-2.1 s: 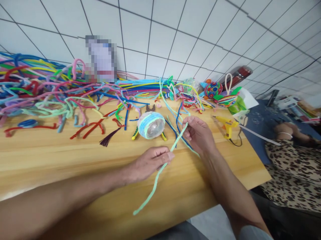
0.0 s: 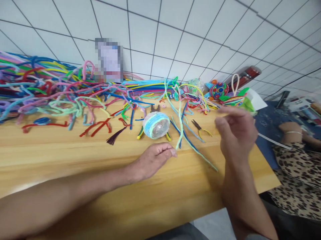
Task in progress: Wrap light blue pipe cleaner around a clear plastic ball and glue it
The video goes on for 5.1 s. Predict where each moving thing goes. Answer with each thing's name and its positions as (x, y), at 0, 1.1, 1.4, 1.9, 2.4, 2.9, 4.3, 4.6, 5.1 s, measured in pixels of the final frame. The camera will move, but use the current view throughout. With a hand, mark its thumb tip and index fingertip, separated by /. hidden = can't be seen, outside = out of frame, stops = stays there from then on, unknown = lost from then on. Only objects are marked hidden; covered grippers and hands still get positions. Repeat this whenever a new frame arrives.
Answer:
pale green pipe cleaner: (181, 120) (182, 108) (197, 116) (192, 114) (178, 112) (177, 114) (181, 115) (178, 116) (184, 117)
left hand: (178, 151)/(174, 158) (180, 144)/(177, 152) (179, 142)/(177, 150) (161, 141)/(157, 117) (164, 134)/(161, 114) (161, 134)/(161, 115) (158, 129)/(161, 115) stops
right hand: (208, 118)/(207, 121) (174, 142)/(175, 142) (175, 138)/(177, 140) (176, 126)/(177, 127) (166, 117)/(168, 119) (165, 119)/(166, 120) (164, 122)/(168, 122) (164, 121)/(167, 121) (163, 124)/(165, 122)

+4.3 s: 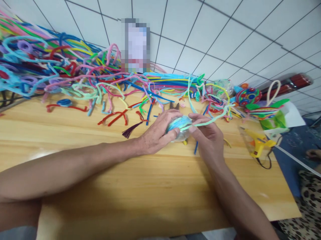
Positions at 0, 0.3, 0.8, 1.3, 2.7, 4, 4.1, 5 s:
pale green pipe cleaner: (211, 122) (206, 122) (214, 125) (227, 127) (239, 113) (239, 120) (239, 108) (240, 102)
left hand: (179, 131)/(185, 117) (179, 132)/(185, 118) (179, 130)/(184, 117) (177, 128)/(184, 118) (179, 129)/(185, 119) (182, 129)/(182, 123) stops
right hand: (188, 126)/(192, 126) (187, 125)/(191, 125) (186, 128)/(188, 126) (185, 125)/(185, 127) (185, 123)/(188, 131) (184, 126)/(188, 131) (183, 126)/(188, 128) (182, 128)/(183, 128)

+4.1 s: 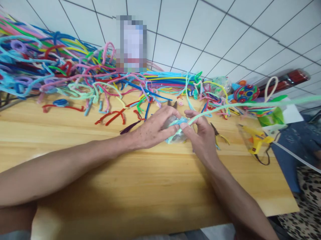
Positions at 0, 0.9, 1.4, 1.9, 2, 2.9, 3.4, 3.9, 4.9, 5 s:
pale green pipe cleaner: (236, 105) (237, 98) (236, 109) (236, 129) (223, 114) (203, 104) (205, 98) (209, 97) (204, 103) (205, 104)
small yellow-handled needle-nose pliers: (217, 133) (217, 133) (217, 133) (217, 133) (217, 133) (216, 130) (201, 143) (184, 137) (181, 137) (181, 136)
right hand: (181, 124)/(185, 126) (179, 126)/(181, 126) (179, 125)/(180, 126) (181, 123)/(183, 122) (185, 122)/(186, 118) (216, 131)/(214, 132) (201, 147)/(198, 142) (188, 142)/(183, 137) (186, 140)/(183, 135) (186, 140)/(184, 135)

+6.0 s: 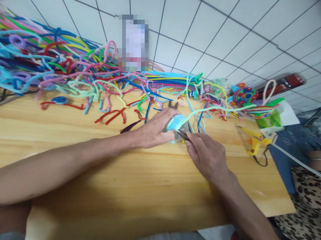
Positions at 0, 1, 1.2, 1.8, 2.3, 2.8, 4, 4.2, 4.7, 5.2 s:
pale green pipe cleaner: (211, 107) (211, 113) (213, 113) (212, 116) (209, 118) (219, 121) (220, 121) (225, 122) (223, 132) (222, 126)
small yellow-handled needle-nose pliers: (185, 136) (216, 131) (218, 135) stops
left hand: (172, 133)/(181, 119) (173, 134)/(182, 118) (173, 134)/(183, 120) (174, 136)/(187, 120) (177, 139)/(189, 122) (179, 138)/(188, 125) (173, 139)/(189, 120) (171, 141)/(189, 119) (174, 142)/(187, 125) (176, 138)/(185, 120)
right hand: (187, 139)/(185, 135) (214, 130)/(214, 132) (199, 137)/(200, 133) (181, 132)/(183, 118) (180, 132)/(183, 119) (186, 127)/(189, 125) (186, 129)/(189, 125) (187, 128)/(190, 126) (183, 129)/(188, 129) (185, 128)/(189, 128)

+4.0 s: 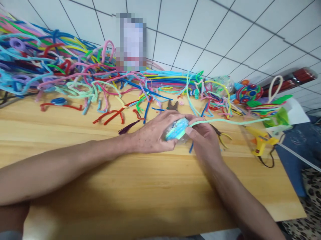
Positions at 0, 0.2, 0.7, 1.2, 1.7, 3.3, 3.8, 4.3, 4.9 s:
pale green pipe cleaner: (221, 120) (227, 121) (224, 131) (223, 125) (220, 127) (206, 122) (205, 122) (206, 122) (210, 124)
left hand: (172, 140)/(189, 119) (171, 141)/(188, 119) (172, 142)/(186, 125) (175, 138)/(185, 120) (175, 138)/(185, 124) (176, 134)/(179, 117) (176, 134)/(180, 117) (176, 133)/(180, 117) (176, 136)/(181, 120)

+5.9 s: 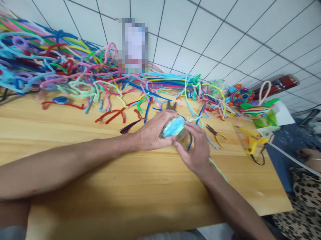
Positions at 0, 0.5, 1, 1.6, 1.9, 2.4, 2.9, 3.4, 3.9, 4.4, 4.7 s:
pale green pipe cleaner: (199, 119) (198, 116) (197, 118) (199, 117) (195, 114) (200, 113) (204, 116) (200, 113) (198, 108) (203, 106) (205, 105)
yellow hot glue gun: (254, 139) (254, 139) (254, 139) (254, 139) (254, 139) (254, 139) (252, 137) (250, 136) (211, 139) (206, 141) (208, 141)
left hand: (174, 140)/(181, 120) (176, 141)/(183, 120) (175, 140)/(182, 120) (175, 140)/(183, 118) (176, 140)/(184, 119) (174, 134)/(181, 116) (175, 136)/(181, 119) (175, 135)/(182, 117) (175, 134)/(183, 115) stops
right hand: (176, 140)/(183, 126) (176, 141)/(181, 127) (176, 141)/(181, 126) (176, 140)/(182, 125) (176, 141)/(187, 123) (214, 133)/(211, 134) unknown

